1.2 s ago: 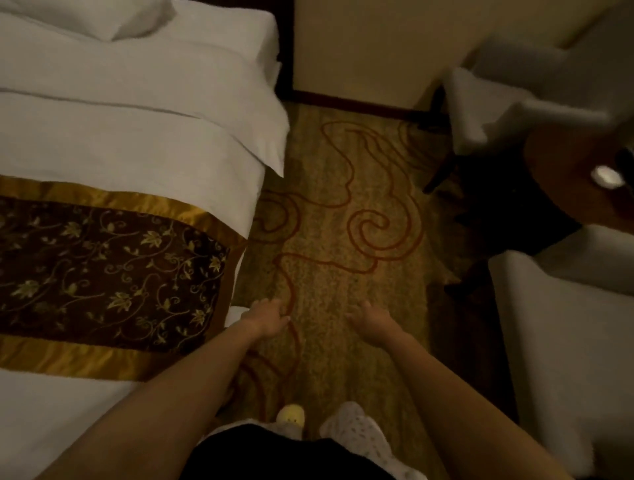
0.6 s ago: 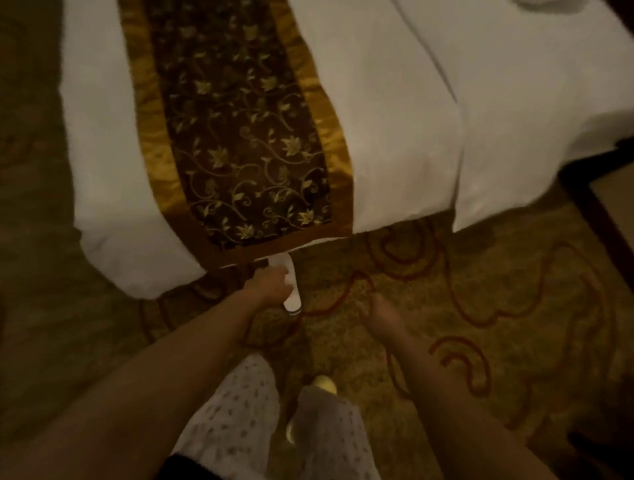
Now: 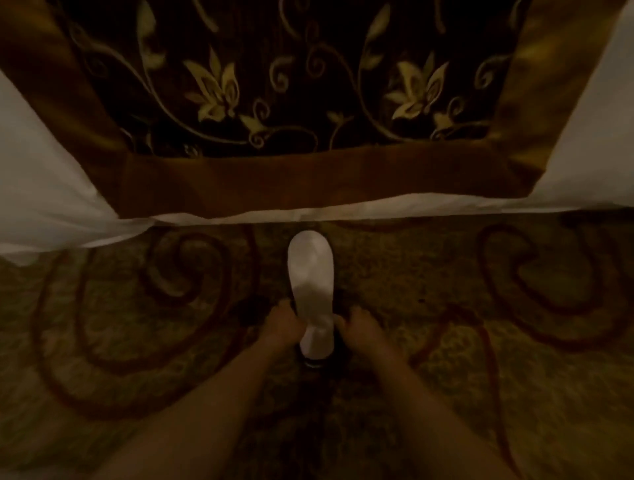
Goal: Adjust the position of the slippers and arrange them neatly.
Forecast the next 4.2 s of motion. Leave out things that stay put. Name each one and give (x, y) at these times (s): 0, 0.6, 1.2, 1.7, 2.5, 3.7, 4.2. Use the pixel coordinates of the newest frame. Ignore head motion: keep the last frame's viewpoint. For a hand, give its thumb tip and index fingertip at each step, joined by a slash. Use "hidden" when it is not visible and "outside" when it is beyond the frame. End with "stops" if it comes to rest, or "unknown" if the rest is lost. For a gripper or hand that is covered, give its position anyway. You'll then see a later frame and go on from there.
white hotel slipper: (312, 293) (351, 282) (359, 284) (359, 284) (359, 284) (368, 292) (359, 291)
white hotel slipper: hidden (315, 301) (301, 284) (282, 301) (283, 296) stops
left hand: (309, 312)/(297, 309) (305, 298)/(294, 294) (280, 298)/(282, 292) (267, 304)/(278, 301) (276, 303)/(262, 286) (347, 290)/(339, 281) (314, 296)/(305, 280)
right hand: (335, 313)/(349, 313) (363, 293)/(373, 298) (321, 296)/(324, 285) (321, 280)/(310, 277) (308, 294)/(324, 279) (376, 293)/(398, 292) (357, 296)/(388, 276)

